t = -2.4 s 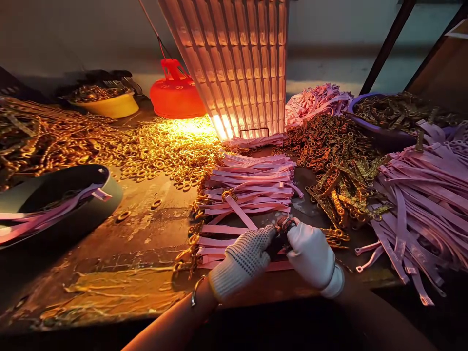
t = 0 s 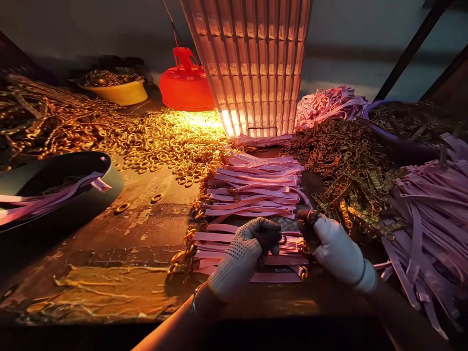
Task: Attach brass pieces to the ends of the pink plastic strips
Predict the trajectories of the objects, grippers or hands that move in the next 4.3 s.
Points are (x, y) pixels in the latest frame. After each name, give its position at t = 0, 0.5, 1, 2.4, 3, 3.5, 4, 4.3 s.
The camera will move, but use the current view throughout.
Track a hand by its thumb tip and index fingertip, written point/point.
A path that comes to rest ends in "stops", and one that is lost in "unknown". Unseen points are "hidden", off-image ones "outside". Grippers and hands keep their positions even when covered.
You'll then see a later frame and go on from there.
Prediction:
pink plastic strip: hidden hidden hidden (269, 209) (259, 218) (252, 232) (231, 236) (231, 236)
small wire hook tool: (310, 216) (292, 232) (288, 249) (293, 236) (300, 256) (315, 227) (327, 202) (306, 219)
left hand: (280, 232)/(277, 233) (292, 239)/(284, 234) (284, 160)/(284, 159) (287, 259)/(289, 265) unknown
right hand: (309, 232)/(296, 216) (289, 256)/(290, 255) (289, 255)/(284, 250) (302, 251)/(294, 253) (303, 277)/(305, 272) (322, 242)/(324, 244) (330, 208)/(320, 208) (298, 235)/(287, 220)

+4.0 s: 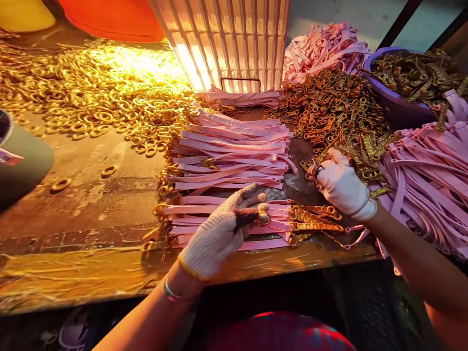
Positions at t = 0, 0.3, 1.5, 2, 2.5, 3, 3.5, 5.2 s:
pink plastic strip: hidden hidden hidden hidden hidden (233, 184) (242, 179) (210, 208)
small wire hook tool: (317, 171) (295, 189) (279, 203) (299, 206) (309, 202) (283, 210) (280, 208) hidden
left hand: (262, 210)/(260, 186) (262, 206)/(257, 185) (279, 207)/(275, 195) (274, 148)/(276, 146) (281, 146)/(284, 148) (281, 211)/(270, 229) (277, 222)/(276, 228) (265, 194)/(265, 180)
right hand: (320, 176)/(309, 177) (286, 206)/(274, 191) (284, 224)/(283, 218) (300, 227)/(290, 217) (310, 226)/(297, 214) (291, 223)/(282, 219) (287, 220)/(281, 216) (341, 192)/(322, 188)

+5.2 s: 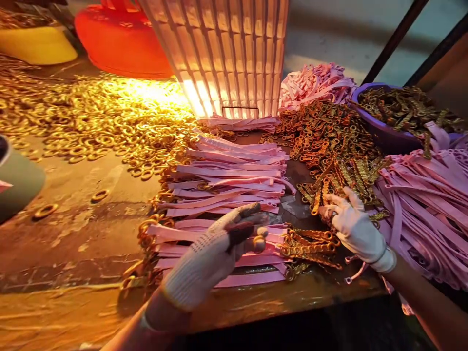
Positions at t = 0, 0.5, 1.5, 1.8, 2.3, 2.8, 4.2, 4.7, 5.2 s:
pink plastic strip: hidden hidden hidden hidden hidden hidden (248, 223) (243, 222) (230, 230)
small wire hook tool: hidden (288, 230) (287, 233) (275, 234) (301, 230) (318, 227) (278, 245) hidden hidden
left hand: (258, 225)/(259, 208) (260, 230)/(255, 207) (259, 239)/(247, 218) (266, 242)/(265, 227) (287, 211)/(289, 207) unknown
right hand: (337, 217)/(319, 213) (278, 242)/(268, 221) (279, 255)/(263, 233) (276, 256)/(270, 247) (299, 247)/(288, 249) (316, 251)/(301, 244) (283, 267)/(281, 261) (305, 242)/(303, 230) (273, 271)/(280, 220)

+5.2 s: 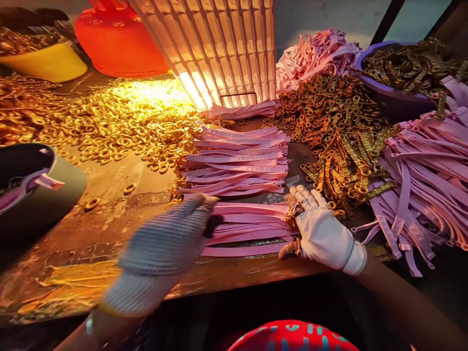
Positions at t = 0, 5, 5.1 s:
small wire hook tool: hidden (318, 198) (334, 179)
right hand: (281, 242)/(284, 197) (317, 206)/(309, 195) (334, 185)/(325, 181)

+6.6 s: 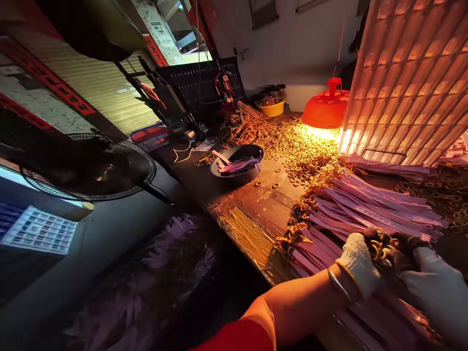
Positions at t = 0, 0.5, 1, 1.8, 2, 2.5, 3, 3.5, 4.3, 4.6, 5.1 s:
handful of brass rings: hidden (379, 255) (380, 260) (398, 296) (397, 292) (395, 295) (393, 298) hidden hidden hidden hidden
small wire hook tool: hidden hidden hidden hidden hidden hidden (438, 304) outside (399, 287) (397, 291) (400, 291)

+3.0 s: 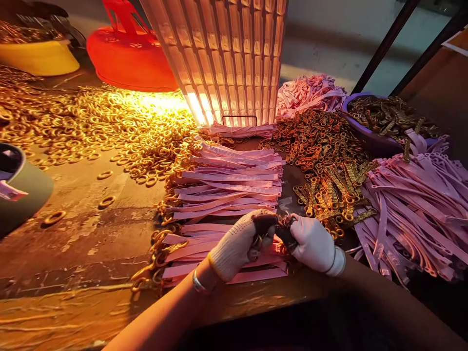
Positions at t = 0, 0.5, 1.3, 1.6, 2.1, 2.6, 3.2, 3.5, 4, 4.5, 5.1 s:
pink plastic strip: hidden hidden (221, 216) (222, 216) (221, 216) (236, 233) (198, 252) stops
handful of brass rings: (259, 244) hidden hidden hidden hidden hidden (250, 253) (259, 245) (266, 241) (263, 239) (260, 243)
small wire hook tool: (287, 220) (322, 204) (269, 227) (269, 231) (272, 228) (280, 225) (290, 221) (295, 219) (292, 212) (285, 206) (302, 206)
left hand: (276, 215)/(273, 227) (270, 193)/(269, 193) (263, 228)/(258, 238) (266, 240)/(267, 242) (268, 238)/(267, 247) unknown
right hand: (286, 234)/(287, 230) (315, 207)/(305, 208) (275, 234)/(270, 232) (274, 233)/(273, 236) (276, 241)/(277, 245) (284, 241)/(284, 238) (300, 233)/(294, 227) (301, 238)/(286, 229) (285, 231)/(274, 212) (278, 228)/(268, 210) (288, 223)/(284, 206)

